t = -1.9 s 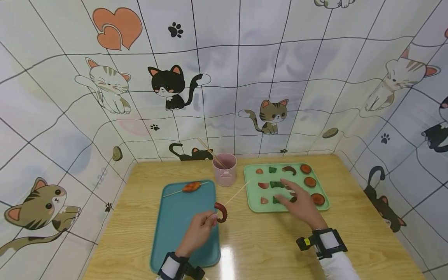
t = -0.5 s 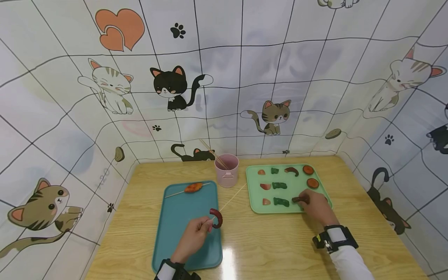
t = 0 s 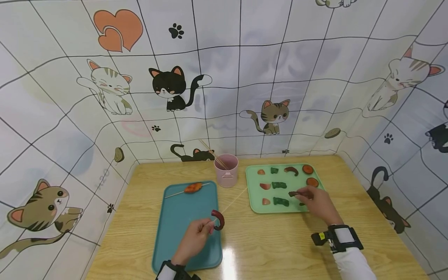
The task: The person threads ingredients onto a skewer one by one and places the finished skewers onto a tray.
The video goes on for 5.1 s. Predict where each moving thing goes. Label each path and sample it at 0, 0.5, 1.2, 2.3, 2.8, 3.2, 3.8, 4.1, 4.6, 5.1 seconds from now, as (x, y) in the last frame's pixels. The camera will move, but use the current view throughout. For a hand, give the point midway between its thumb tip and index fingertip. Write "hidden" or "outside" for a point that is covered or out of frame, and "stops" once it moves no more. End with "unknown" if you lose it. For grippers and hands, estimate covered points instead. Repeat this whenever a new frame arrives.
wooden skewer: (228, 205) (232, 208) (239, 211) (239, 212) (238, 213) (238, 213) (239, 214) (240, 215) (239, 216) (244, 206)
curved dark red tentacle piece: (221, 218) (225, 221) (231, 222) (231, 223) (230, 224) (231, 225) (232, 226) (232, 227) (233, 220) (236, 220)
curved dark red tentacle piece: (295, 194) (286, 185) (267, 189) (259, 193) (256, 195) (256, 196) (255, 198) (253, 202) (243, 206) (241, 207)
left hand: (216, 229) (220, 232) (226, 234) (226, 234) (225, 235) (225, 236) (227, 237) (228, 237) (229, 232) (232, 231)
right hand: (300, 194) (291, 185) (271, 189) (261, 194) (259, 197) (258, 199) (258, 201) (254, 205) (246, 209) (245, 209)

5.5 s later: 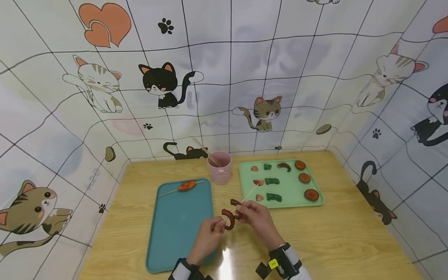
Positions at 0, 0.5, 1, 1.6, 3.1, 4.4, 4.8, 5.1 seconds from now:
wooden skewer: (240, 204) (235, 200) (227, 198) (223, 202) (222, 203) (226, 197) (232, 193) (236, 192)
curved dark red tentacle piece: (231, 217) (224, 214) (217, 216) (213, 217) (211, 220) (214, 213) (220, 208) (223, 205)
curved dark red tentacle piece: (237, 205) (233, 204) (225, 205) (221, 207) (219, 209) (223, 202) (229, 198) (233, 196)
curved dark red tentacle piece: (285, 166) (285, 166) (285, 166) (285, 166) (285, 169) (265, 171) (259, 175) (259, 176)
left hand: (228, 228) (221, 225) (214, 226) (209, 228) (208, 231) (210, 223) (214, 217) (217, 215)
right hand: (240, 208) (240, 199) (262, 178) (281, 163) (287, 170) (270, 168) (263, 172) (262, 173)

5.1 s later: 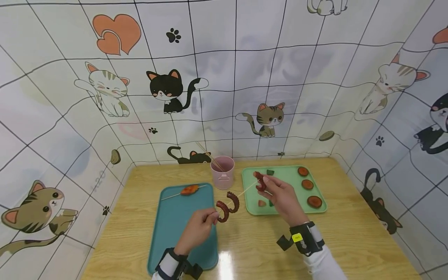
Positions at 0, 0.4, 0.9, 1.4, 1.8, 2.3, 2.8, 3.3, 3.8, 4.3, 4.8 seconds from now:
wooden skewer: (239, 196) (239, 197) (240, 199) (240, 202) (241, 202) (242, 202) (238, 204) (223, 200) (202, 197) (198, 200) (197, 201)
curved dark red tentacle piece: (225, 209) (226, 211) (227, 212) (227, 215) (227, 215) (229, 216) (224, 213) (208, 208) (187, 203) (182, 203) (182, 205)
curved dark red tentacle piece: (235, 200) (236, 201) (237, 204) (237, 206) (237, 207) (239, 206) (234, 205) (219, 202) (198, 199) (193, 201) (193, 202)
curved dark red tentacle piece: (261, 180) (259, 182) (257, 185) (255, 188) (254, 190) (249, 195) (244, 195) (231, 195) (210, 193) (204, 198) (204, 199)
left hand: (220, 219) (220, 220) (221, 223) (221, 224) (222, 225) (223, 225) (220, 222) (203, 211) (184, 204) (179, 204) (178, 205)
right hand: (265, 178) (262, 181) (261, 187) (259, 191) (258, 193) (252, 196) (248, 197) (235, 199) (222, 215) (216, 225) (217, 226)

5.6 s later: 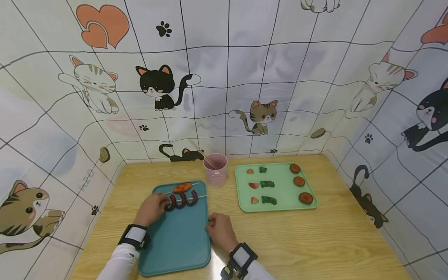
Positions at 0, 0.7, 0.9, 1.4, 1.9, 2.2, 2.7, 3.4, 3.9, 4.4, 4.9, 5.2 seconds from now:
wooden skewer: (190, 200) (159, 205) stops
wooden skewer: hidden hidden hidden hidden hidden (204, 155) (203, 156) (219, 148) (231, 149) (236, 172) (230, 202) (230, 208)
left hand: (171, 203) (181, 187) (189, 183) (204, 173) (214, 167) (215, 167) (214, 167) (216, 167) (211, 167) (213, 177) (228, 206) (230, 216)
right hand: (210, 223) (220, 195) (226, 181) (222, 161) (214, 158) (212, 160) (212, 161) (221, 146) (236, 142) (244, 165) (236, 196) (235, 206)

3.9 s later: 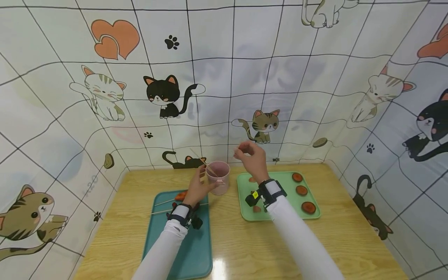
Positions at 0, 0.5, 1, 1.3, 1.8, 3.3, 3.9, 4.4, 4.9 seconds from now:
wooden skewer: (234, 156) (239, 179) (232, 209) (232, 215) (229, 217) (210, 216) stops
round brown mushroom slice: (301, 191) (301, 191) (301, 191) (301, 191) (301, 191) (301, 191) (300, 189) (301, 189) (293, 185)
left hand: (214, 173) (215, 184) (231, 213) (232, 223) (227, 228) (205, 230) stops
right hand: (239, 150) (246, 172) (239, 203) (237, 213) (234, 216) (302, 182) (304, 189) (303, 187) (296, 182)

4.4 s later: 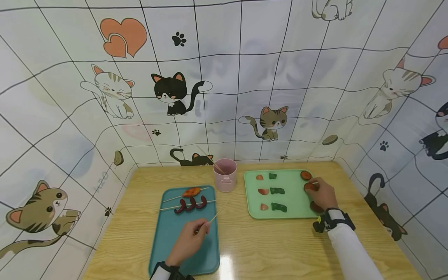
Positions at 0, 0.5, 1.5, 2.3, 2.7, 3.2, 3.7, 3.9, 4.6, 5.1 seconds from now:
wooden skewer: (217, 214) (218, 216) (238, 213) (237, 217) (238, 216) (239, 216) (238, 217) (239, 215) (237, 214) (230, 211)
round brown mushroom slice: (309, 187) (301, 183) (271, 188) (265, 191) (262, 195) (246, 206) (240, 213) (236, 215) (233, 217) (226, 214)
left hand: (212, 229) (215, 229) (226, 235) (225, 236) (227, 236) (231, 232) (232, 231) (233, 230) (228, 232) (222, 228)
right hand: (312, 185) (305, 180) (274, 186) (269, 189) (266, 194) (250, 208) (242, 214) (239, 216) (243, 212) (273, 190)

